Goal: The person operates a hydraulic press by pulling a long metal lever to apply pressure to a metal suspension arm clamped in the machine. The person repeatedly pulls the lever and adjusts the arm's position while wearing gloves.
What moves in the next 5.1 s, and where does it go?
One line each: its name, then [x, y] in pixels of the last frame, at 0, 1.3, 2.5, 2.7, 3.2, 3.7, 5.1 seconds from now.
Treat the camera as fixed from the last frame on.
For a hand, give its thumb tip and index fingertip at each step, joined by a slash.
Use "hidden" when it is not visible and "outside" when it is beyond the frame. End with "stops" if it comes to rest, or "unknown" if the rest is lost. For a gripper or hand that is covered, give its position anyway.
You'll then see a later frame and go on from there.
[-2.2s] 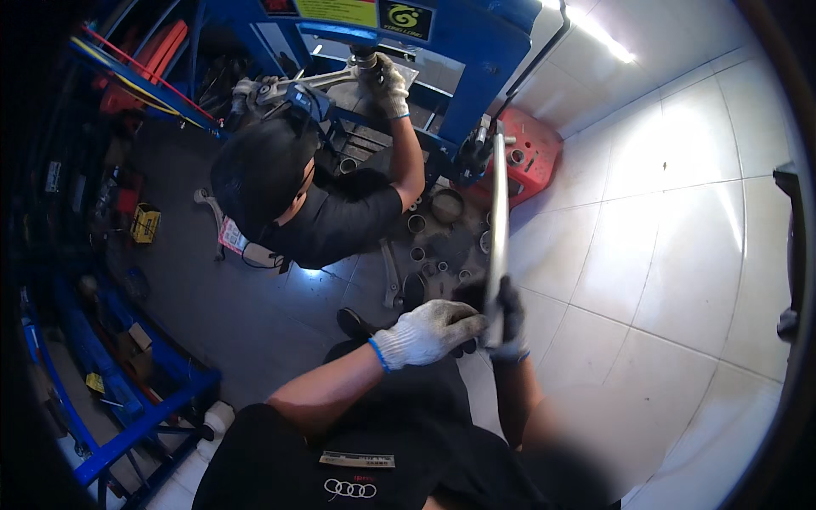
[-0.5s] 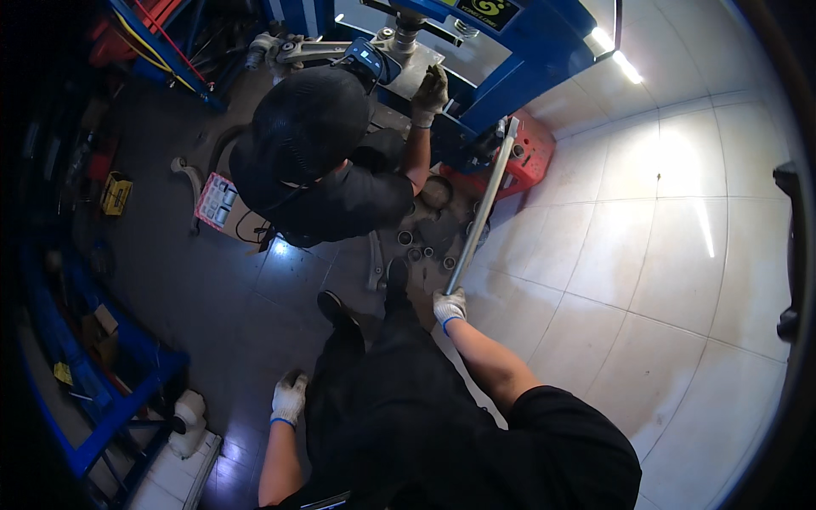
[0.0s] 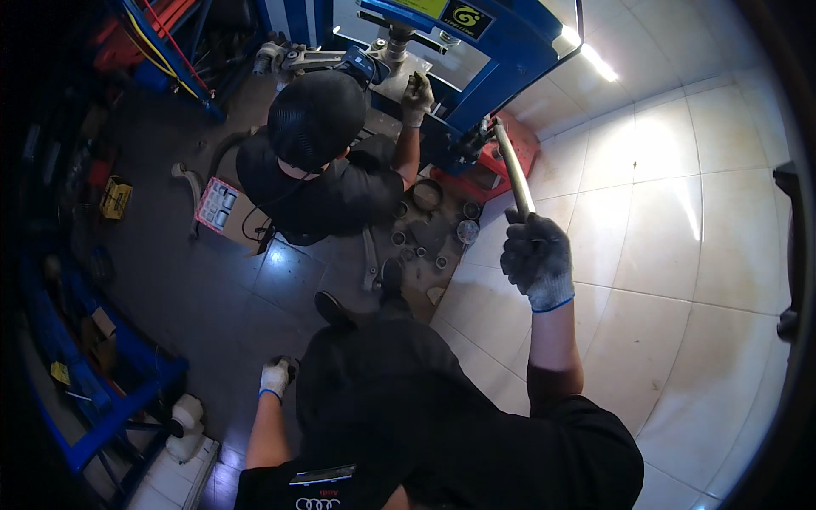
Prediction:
long metal lever pipe: [516, 178] [470, 203] [481, 206] [481, 204] [477, 206] [477, 201] [456, 236]
left hand: [284, 357]/[287, 362] [295, 370]/[293, 370] [295, 354]/[294, 353] [294, 355]/[292, 353] [293, 344]/[294, 344] [291, 345]/[291, 344] [279, 345]/[273, 346]
right hand: [522, 218]/[504, 214] [424, 284]/[439, 286] [444, 266]/[445, 267] [443, 269]/[446, 269] [436, 275]/[441, 274] [435, 271]/[437, 273] [435, 291]/[434, 290]

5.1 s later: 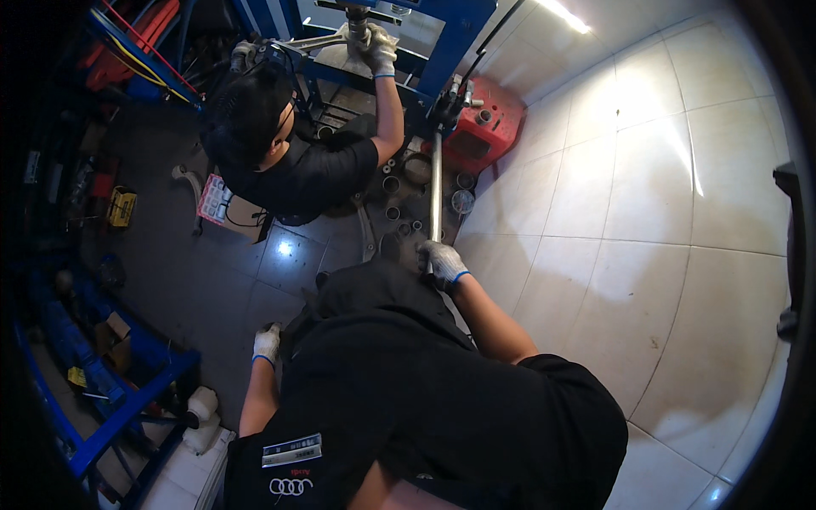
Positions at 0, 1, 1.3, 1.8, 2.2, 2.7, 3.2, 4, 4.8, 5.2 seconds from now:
long metal lever pipe: [436, 199] [438, 186] [425, 187] [427, 184] [429, 184] [437, 189] [431, 184] [435, 188] stops
left hand: [276, 323]/[273, 325] [286, 353]/[281, 345] [276, 343]/[276, 335] [286, 341]/[282, 337] [285, 337]/[285, 337] [285, 333]/[282, 331] [279, 331]/[279, 330] [291, 334]/[289, 334] stops
right hand: [419, 256]/[418, 255] [444, 225]/[438, 219] [406, 222]/[405, 224] [397, 225]/[399, 235] [400, 228]/[409, 242] [419, 246]/[438, 247] [421, 211]/[411, 216] [416, 229]/[421, 229] [417, 221]/[421, 226] [416, 220]/[421, 226]

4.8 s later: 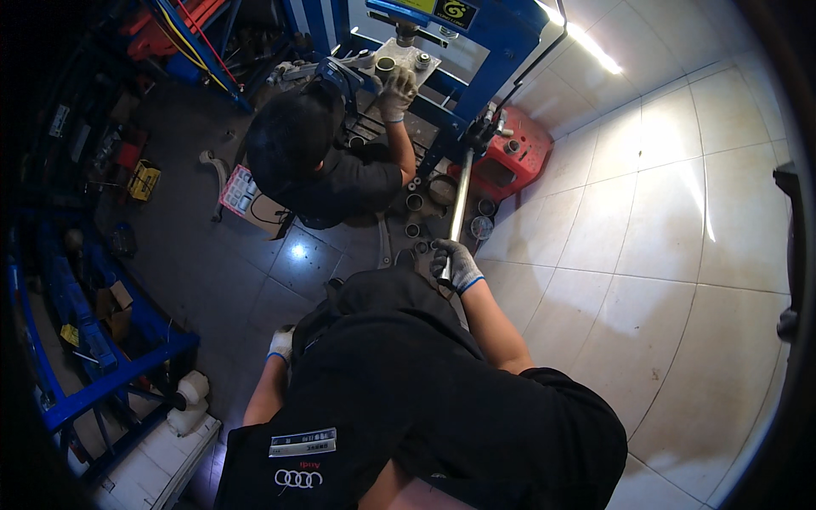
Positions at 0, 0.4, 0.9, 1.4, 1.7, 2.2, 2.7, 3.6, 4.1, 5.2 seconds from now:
long metal lever pipe: [459, 210] [458, 212] [457, 210] [460, 215] [465, 212] [460, 208] [460, 204] [461, 208] [491, 178] [528, 185]
left hand: [299, 328]/[296, 327] [299, 327]/[297, 326] [294, 343]/[290, 338] [283, 331]/[283, 330] [285, 326]/[283, 325] [283, 340]/[278, 336] [281, 349]/[277, 344] [281, 348]/[278, 341] [303, 341]/[294, 340] [289, 322]/[287, 322]
right hand: [439, 240]/[442, 245] [438, 238]/[443, 245] [436, 238]/[435, 245] [435, 244]/[434, 251] [441, 246]/[451, 253] [434, 237]/[438, 244] [434, 231]/[437, 237] [440, 233]/[434, 235] [496, 184]/[467, 179] [563, 204]/[554, 187]

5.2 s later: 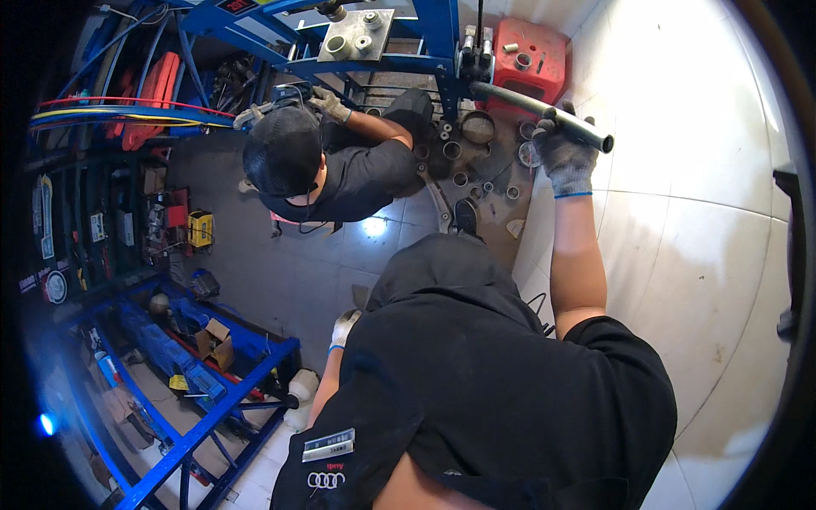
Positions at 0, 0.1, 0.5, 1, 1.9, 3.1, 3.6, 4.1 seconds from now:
long metal lever pipe: [538, 110] [542, 120] [523, 151] [522, 155] [539, 234] [677, 230] [645, 47] [736, 195]
left hand: [358, 311]/[358, 310] [356, 311]/[355, 310] [354, 306]/[350, 306] [361, 297]/[357, 294] [379, 297]/[380, 298] [371, 273]/[370, 276] [371, 296]/[368, 294] [363, 283]/[365, 282]
right hand: [588, 120]/[569, 103] [595, 135]/[577, 116] [553, 176]/[526, 166] [520, 177]/[524, 180] [544, 256]/[548, 259] [576, 134]/[584, 136] [561, 99]/[563, 106] unknown

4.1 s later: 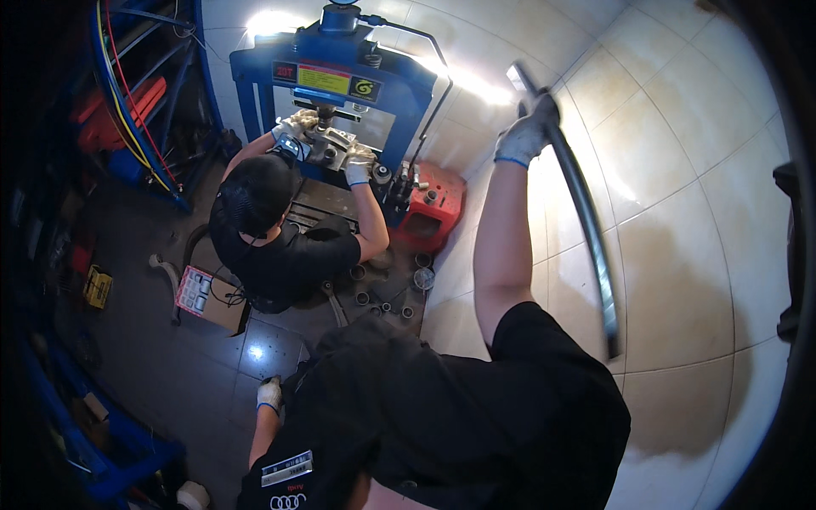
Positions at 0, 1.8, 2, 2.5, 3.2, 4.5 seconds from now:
long metal lever pipe: [583, 204] [411, 209] [410, 219] [402, 230] [409, 212] [421, 157]
left hand: [276, 377]/[276, 378] [290, 414]/[290, 417] [292, 415]/[295, 419] [292, 415]/[289, 415] [290, 410]/[287, 411] [296, 407]/[296, 411]
right hand: [548, 99]/[541, 102] [412, 215]/[406, 223] [403, 239]/[403, 244] [393, 261]/[391, 268] [413, 235]/[398, 246] [419, 155]/[426, 150]

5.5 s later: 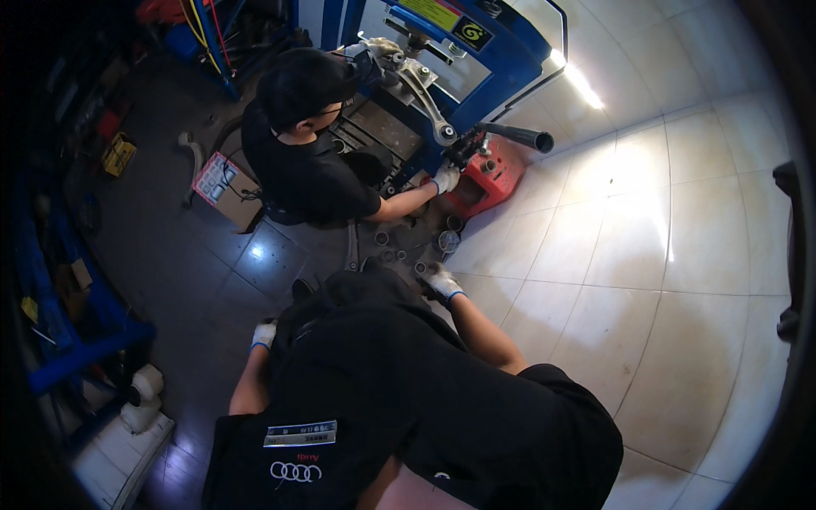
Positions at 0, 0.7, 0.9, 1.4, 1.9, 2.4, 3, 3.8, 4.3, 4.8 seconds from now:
long metal lever pipe: [513, 134] [513, 134] [513, 134] [495, 133] [509, 134] [511, 135] [516, 135] [509, 136] [516, 132] [515, 133]
left hand: [278, 320]/[276, 321] [260, 322]/[257, 322] [255, 329]/[251, 326] [279, 294]/[274, 290] [274, 336]/[272, 329] [280, 321]/[275, 320] [292, 312]/[283, 312] [299, 298]/[293, 297] [300, 278]/[295, 279] [281, 281]/[282, 282]
right hand: [420, 279]/[431, 267] [414, 290]/[419, 286] [412, 282]/[415, 280] [515, 155]/[473, 138] [528, 132]/[477, 114] [520, 139]/[483, 129] [530, 140]/[490, 128] [520, 155]/[492, 141] [540, 161]/[501, 144] [571, 161]/[527, 154]

